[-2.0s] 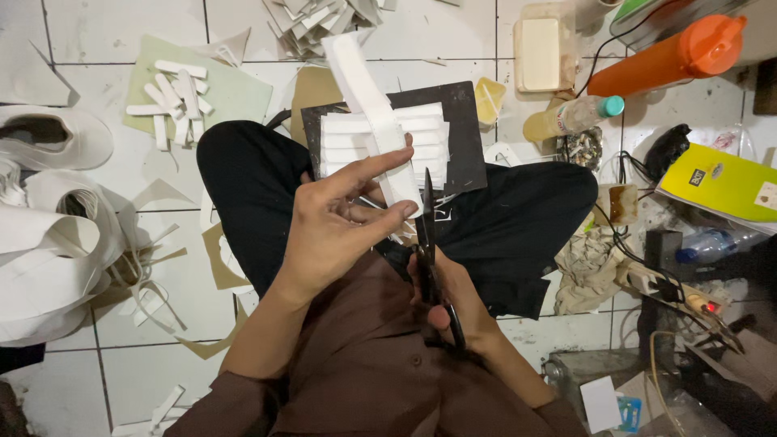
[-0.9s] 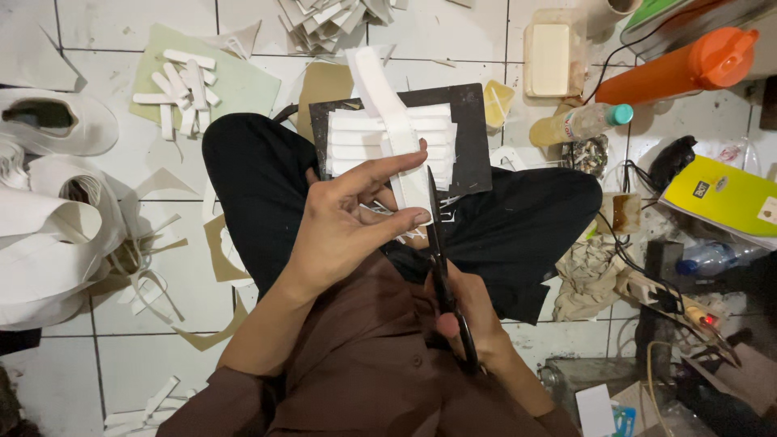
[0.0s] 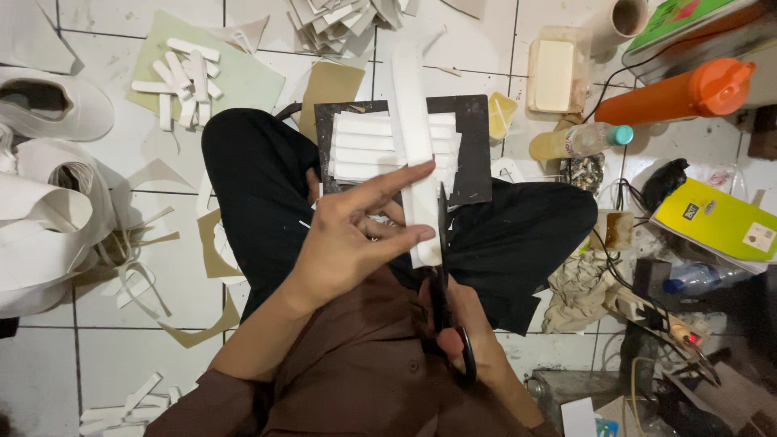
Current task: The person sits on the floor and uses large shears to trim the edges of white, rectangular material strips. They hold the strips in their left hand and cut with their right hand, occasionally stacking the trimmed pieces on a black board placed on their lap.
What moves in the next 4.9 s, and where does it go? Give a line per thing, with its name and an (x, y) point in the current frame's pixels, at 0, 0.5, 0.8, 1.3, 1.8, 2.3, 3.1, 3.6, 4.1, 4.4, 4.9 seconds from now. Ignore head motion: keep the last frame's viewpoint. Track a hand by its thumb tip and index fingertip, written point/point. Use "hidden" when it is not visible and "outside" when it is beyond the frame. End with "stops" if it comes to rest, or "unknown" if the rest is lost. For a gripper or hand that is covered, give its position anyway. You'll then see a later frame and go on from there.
large black shears: (442, 272) (435, 279) (441, 277) (444, 273) (450, 271) (446, 266) (449, 259) (455, 254) (456, 255) (450, 254) (448, 255)
long white strip: (415, 152) (412, 173) (414, 188) (421, 199) (427, 233) (426, 236) (430, 270) (432, 293) (425, 282) (402, 278) (406, 219)
left hand: (428, 240)/(427, 174) (415, 217)/(408, 152) (422, 230)/(415, 162) (428, 240)/(417, 157) (427, 240)/(422, 175) (430, 245)/(421, 171) (435, 255)/(427, 178) (443, 271)/(446, 201) (448, 238)/(437, 238) (443, 230)/(428, 242) (435, 220)/(434, 224)
right hand: (436, 329)/(422, 311) (450, 351)/(427, 338) (449, 343)/(437, 279) (453, 346)/(423, 321) (426, 288)/(424, 303) (452, 336)/(414, 286) (418, 297)/(419, 304) (451, 332)/(426, 297) (461, 317)/(413, 256) (446, 266)/(408, 247) (471, 334)/(417, 278)

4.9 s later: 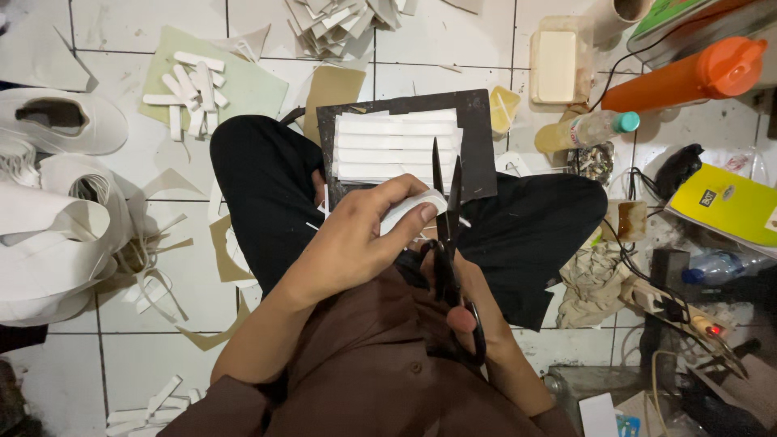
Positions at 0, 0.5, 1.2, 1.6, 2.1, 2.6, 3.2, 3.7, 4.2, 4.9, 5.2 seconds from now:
large black shears: (447, 249) (448, 261) (447, 269) (438, 249) (441, 255) (442, 256) (441, 257) (443, 262) (436, 261) (449, 261) (457, 259)
long white strip: (403, 215) (393, 222) (387, 188) (401, 147) (405, 128) (407, 128) (410, 129) (420, 139) (406, 149) (429, 191) (441, 212)
left hand: (431, 214)/(431, 219) (428, 231)/(423, 230) (424, 226)/(405, 202) (430, 191)/(409, 154) (432, 209)/(424, 153) (430, 222)/(422, 142) (425, 221)/(419, 143) (427, 217)/(426, 140) (413, 193)/(401, 114) (432, 219)/(426, 133) (444, 239)/(444, 160)
right hand: (469, 326)/(419, 274) (433, 287)/(435, 298) (488, 341)/(452, 325) (451, 318)/(414, 292) (425, 286)/(407, 245) (472, 333)/(432, 311) (468, 339)/(430, 317) (439, 272)/(426, 304) (455, 339)/(432, 319) (427, 274)/(412, 282) (428, 275)/(431, 290)

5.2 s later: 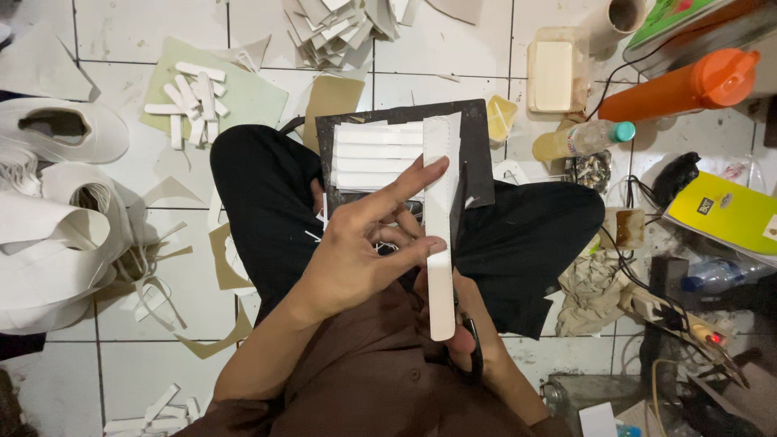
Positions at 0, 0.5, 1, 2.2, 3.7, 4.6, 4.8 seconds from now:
large black shears: (456, 269) (445, 274) (458, 271) (450, 270) (451, 289) stops
long white strip: (438, 226) (427, 240) (442, 259) (437, 278) (392, 246) stops
left hand: (441, 252)/(440, 175) (428, 224)/(418, 155) (445, 261)/(439, 190) (453, 242)/(434, 255) (440, 257)/(434, 257) (434, 271)/(427, 272) (431, 269)/(426, 272)
right hand: (427, 285)/(430, 300) (419, 306)/(425, 311) (433, 318)/(432, 317) (472, 368)/(461, 293) (478, 370)/(420, 283) (501, 373)/(430, 328) (500, 374)/(420, 296)

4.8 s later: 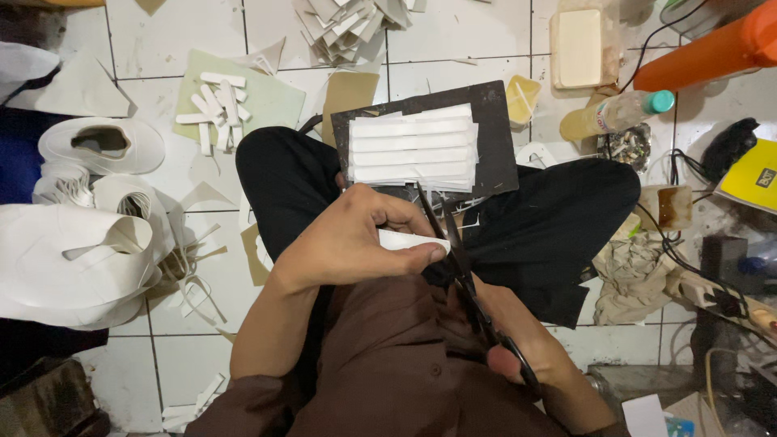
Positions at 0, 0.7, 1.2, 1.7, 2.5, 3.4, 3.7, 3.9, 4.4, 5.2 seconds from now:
large black shears: (464, 282) (496, 219) (490, 222) (471, 209) (515, 140) (440, 213) (474, 207) (451, 204) (464, 201) (545, 213)
long white strip: (401, 242) (455, 260) (391, 276) (406, 255) hidden hidden hidden hidden hidden hidden
bunch of thin white trimmings: (390, 242) (390, 242) (390, 242) (390, 242) (390, 242) (390, 242) (390, 242) (400, 255) (441, 233) (440, 221)
left hand: (440, 258)/(437, 261) (442, 265)/(441, 252) (397, 236)/(410, 223) (416, 285)/(418, 243) (219, 405)/(202, 419) (395, 206)/(406, 185) (381, 235)/(344, 219) (415, 267)/(367, 230) (449, 227)/(446, 222) (427, 176)/(429, 130)
right hand: (512, 363)/(436, 286) (441, 272)/(459, 253) (424, 273)/(465, 256) (420, 259)/(457, 237) (476, 174)/(503, 169) (443, 249)/(457, 232) (466, 242)/(488, 232) (445, 238)/(463, 223) (462, 238)/(475, 224) (514, 231)/(527, 236)

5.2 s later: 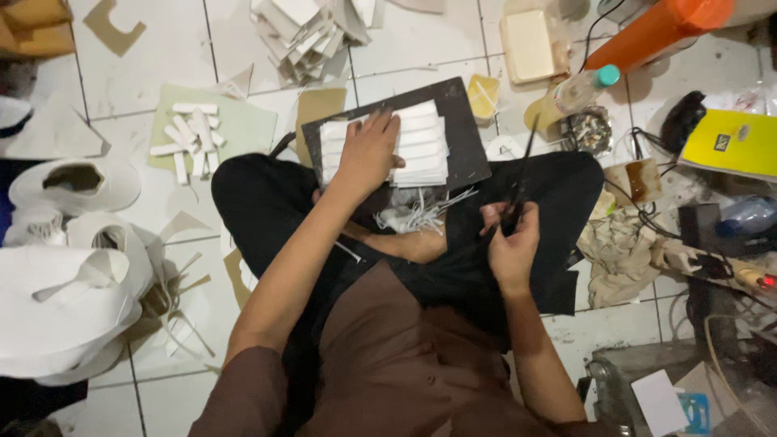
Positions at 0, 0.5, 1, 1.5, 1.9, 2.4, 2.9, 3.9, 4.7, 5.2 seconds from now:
large black shears: (518, 191) (504, 123) (450, 94) (445, 100) (513, 168) (523, 202) (558, 208) (563, 245) (481, 291) (486, 293)
white sheet of four stitched strips: (388, 146) (396, 146) (390, 144) (348, 141) (419, 222) (422, 265) (444, 268) (454, 159) (476, 148) (477, 150)
left hand: (401, 171)/(398, 127) (407, 166)/(400, 129) (401, 150)/(405, 146) (330, 114)/(339, 126) (401, 196)/(417, 208) (411, 213)/(410, 215) (450, 276)/(442, 242) (452, 256)/(446, 204) (479, 254)/(473, 206) (479, 258)/(471, 206)
right hand: (492, 213)/(506, 216) (478, 152)/(496, 155) (422, 140)/(451, 129) (433, 144)/(457, 125) (460, 237)/(493, 208) (458, 266)/(492, 245) (485, 249)/(521, 240) (531, 301)/(517, 281) (502, 359)/(457, 312) (511, 369)/(466, 331)

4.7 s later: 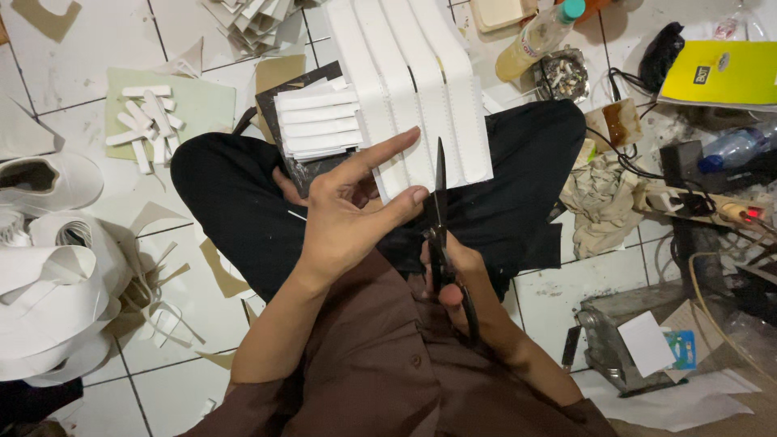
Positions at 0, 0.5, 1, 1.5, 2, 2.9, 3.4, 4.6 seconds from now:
large black shears: (439, 240) (441, 240) (441, 241) (438, 239) (440, 241) (431, 246) (433, 236) (426, 221)
white sheet of four stitched strips: (413, 83) (413, 84) (413, 88) (413, 107) (419, 125) (401, 138) (405, 142) (409, 173)
left hand: (426, 197)/(414, 146) (425, 201)/(412, 146) (424, 204)/(413, 148) (415, 188)/(398, 122) (417, 201)/(408, 140) (392, 167)/(379, 112) (403, 185)/(387, 128) (398, 193)/(380, 145)
right hand: (458, 304)/(422, 267) (463, 311)/(429, 284) (449, 303)/(440, 294) (439, 291)/(431, 284) (452, 306)/(424, 280) (442, 313)/(424, 301) (445, 311)/(415, 292) (444, 286)/(394, 225)

